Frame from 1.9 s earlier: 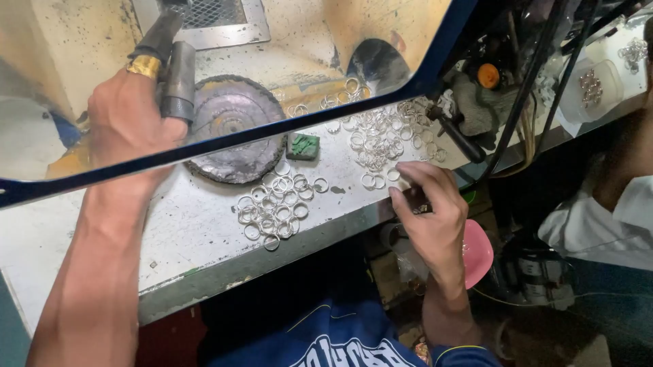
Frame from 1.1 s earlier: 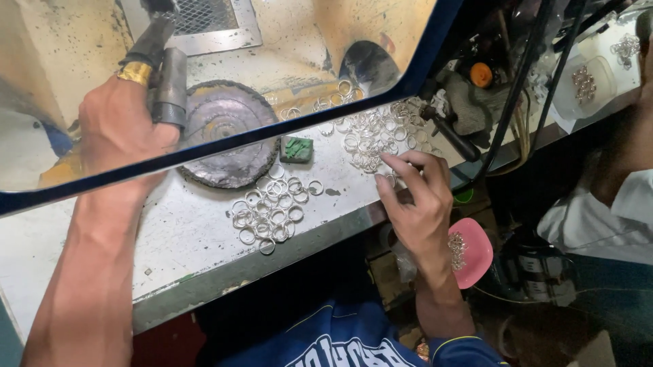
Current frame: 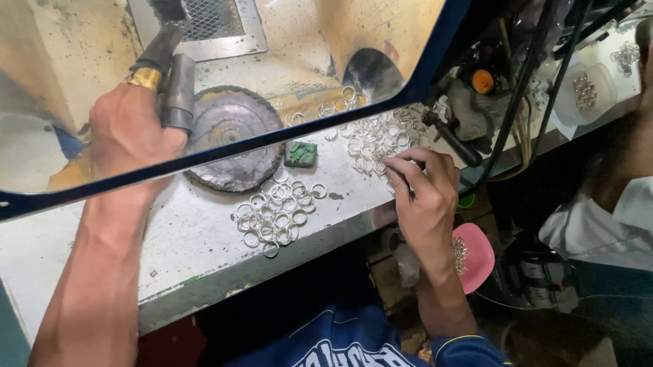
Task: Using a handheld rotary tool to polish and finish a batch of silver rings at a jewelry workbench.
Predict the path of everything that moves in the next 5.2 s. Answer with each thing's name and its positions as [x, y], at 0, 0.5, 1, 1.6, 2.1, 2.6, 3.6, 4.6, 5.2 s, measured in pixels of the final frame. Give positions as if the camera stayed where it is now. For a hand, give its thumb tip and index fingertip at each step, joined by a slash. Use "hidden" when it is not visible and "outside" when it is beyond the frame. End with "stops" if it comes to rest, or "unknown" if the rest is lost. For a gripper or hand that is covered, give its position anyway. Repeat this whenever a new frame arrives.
silver ring: hidden hidden hidden [396, 191] [361, 192] [328, 201] stops
left hand: [183, 83]/[168, 121] [189, 76]/[178, 108] [182, 84]/[170, 121] [187, 76]/[177, 117] [183, 90]/[166, 127] [182, 84]/[170, 123] [184, 73]/[182, 113] [185, 77]/[176, 116] [185, 75]/[178, 110]
right hand: [387, 169]/[389, 158] [409, 164]/[409, 156] [384, 177]/[391, 161] [398, 176]/[400, 165] [357, 197]/[365, 186] [396, 161]/[400, 146] [397, 164]/[399, 157] [419, 156]/[413, 151] [435, 144]/[432, 136]

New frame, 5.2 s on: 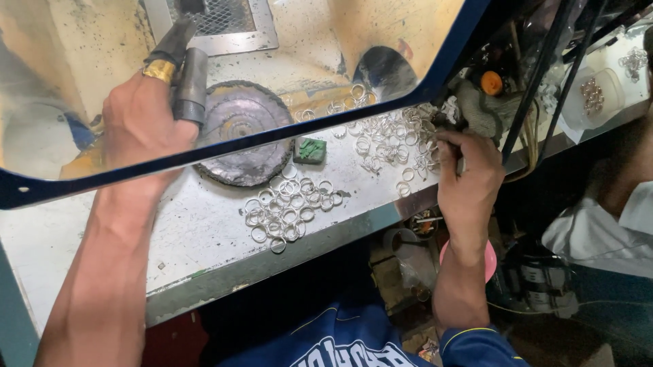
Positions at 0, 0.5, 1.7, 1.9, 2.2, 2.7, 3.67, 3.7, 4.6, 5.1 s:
silver ring: hidden hidden hidden hidden hidden [363, 152] [352, 162] stops
left hand: [197, 69]/[189, 104] [195, 74]/[184, 113] [192, 89]/[185, 102] [188, 96]/[183, 105] [191, 107]/[186, 107] [182, 122]/[181, 112] [179, 128]/[181, 116] [180, 125]/[182, 116] [203, 68]/[193, 107] [194, 88]/[182, 121]
right hand: [443, 144]/[441, 136] [406, 158]/[409, 150] [398, 145]/[396, 143] [413, 144]/[411, 144] [327, 197]/[322, 196] [363, 156]/[366, 154] [370, 150]/[372, 148] [371, 150]/[374, 149] [404, 168]/[408, 153] [414, 168]/[417, 154]

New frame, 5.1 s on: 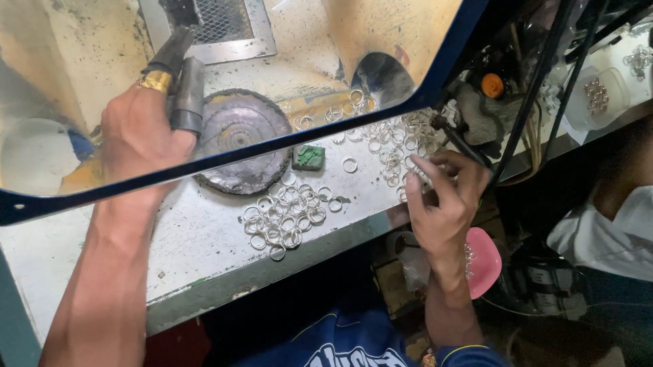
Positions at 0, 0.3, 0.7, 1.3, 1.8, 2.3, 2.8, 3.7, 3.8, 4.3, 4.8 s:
left hand: [190, 95]/[178, 127] [194, 84]/[182, 126] [196, 88]/[173, 133] [196, 84]/[177, 127] [197, 76]/[187, 110] [196, 79]/[180, 131] [195, 87]/[179, 130] [197, 80]/[184, 108] [195, 77]/[187, 112] [185, 71]/[182, 67] [187, 72]/[176, 33]
right hand: [411, 172]/[415, 157] [396, 169]/[401, 157] [413, 163]/[409, 153] [404, 166]/[406, 157] [422, 166]/[405, 150] [442, 164]/[414, 142] [443, 170]/[405, 149] [442, 171]/[447, 167] [425, 188]/[430, 186] [363, 240]/[370, 222] [265, 277]/[306, 200]

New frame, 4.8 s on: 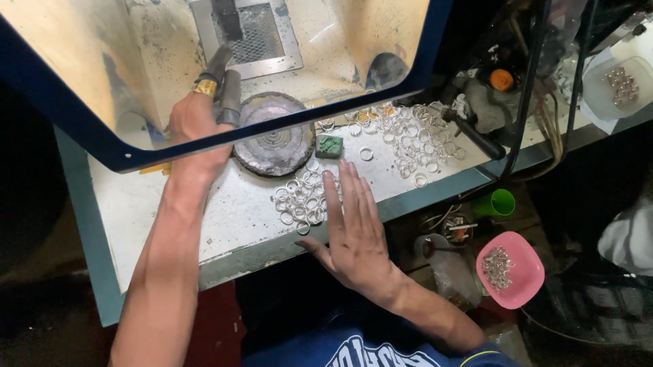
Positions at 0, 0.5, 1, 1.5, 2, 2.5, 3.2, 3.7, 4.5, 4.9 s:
grey handheld rotary tool: hidden hidden hidden hidden hidden hidden [425, 262] [361, 209] [354, 183] [319, 174]
large pile of silver rings: [416, 140] [416, 141] [427, 132] stops
left hand: [235, 77]/[228, 51] [232, 82]/[228, 65] [229, 104]/[232, 95] [238, 91]/[231, 92] [283, 262]/[265, 251] [279, 243]/[286, 241] [280, 220]/[254, 175] [284, 137]/[262, 94] [272, 161]/[261, 121] [265, 190]/[264, 175]
right hand: [293, 244]/[326, 176] [345, 239]/[358, 156] [389, 229]/[371, 161] [404, 256]/[415, 257] [426, 223]/[436, 227] [413, 219]/[418, 217] [426, 275]/[434, 263] [348, 218]/[353, 203] [350, 195]/[353, 179] [328, 189]/[333, 176]

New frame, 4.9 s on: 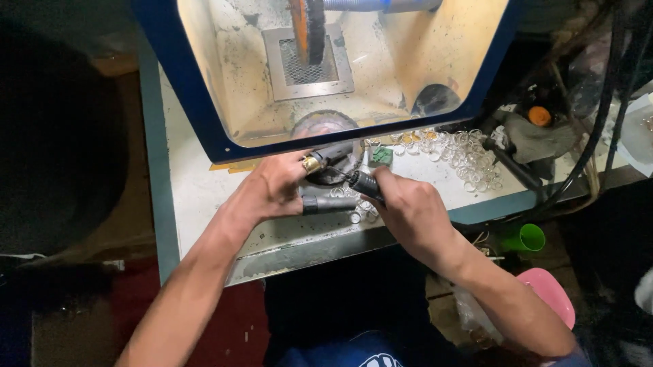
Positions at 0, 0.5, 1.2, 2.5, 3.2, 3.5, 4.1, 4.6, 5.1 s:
grey handheld rotary tool: [365, 185] [321, 158] [341, 157] [345, 220] [348, 236] [375, 229] [387, 250] [425, 195] [413, 177]
silver ring: hidden hidden hidden [308, 160] [309, 156] [318, 163] [325, 168] [328, 179] [324, 181]
left hand: [312, 194]/[313, 181] [308, 184]/[313, 178] [303, 186]/[303, 180] [316, 169]/[314, 140] [316, 167]/[315, 140] [322, 174]/[317, 151] [321, 185]/[321, 149] [334, 183]/[333, 170] [311, 176]/[322, 176]
right hand: [372, 198]/[379, 187] [328, 173]/[337, 164] [336, 172]/[346, 160] [340, 226]/[340, 193] [342, 252]/[332, 209] [364, 238]/[359, 199] [374, 253]/[370, 216] [412, 209]/[431, 191] [405, 182]/[413, 165]

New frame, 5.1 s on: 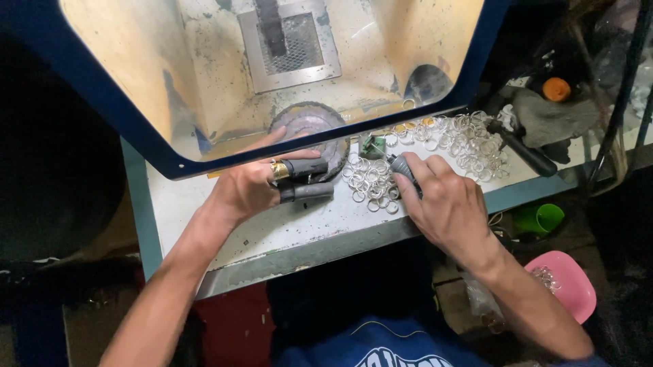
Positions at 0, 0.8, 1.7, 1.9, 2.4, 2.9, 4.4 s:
grey handheld rotary tool: [403, 170] [370, 199] [344, 195] stops
left hand: [295, 173]/[305, 173] [309, 170]/[312, 170] [304, 166]/[311, 165] [304, 164]/[312, 164] [315, 184]/[313, 166] stops
right hand: [393, 178]/[404, 156] [365, 213]/[368, 183] [341, 207]/[344, 180] stops

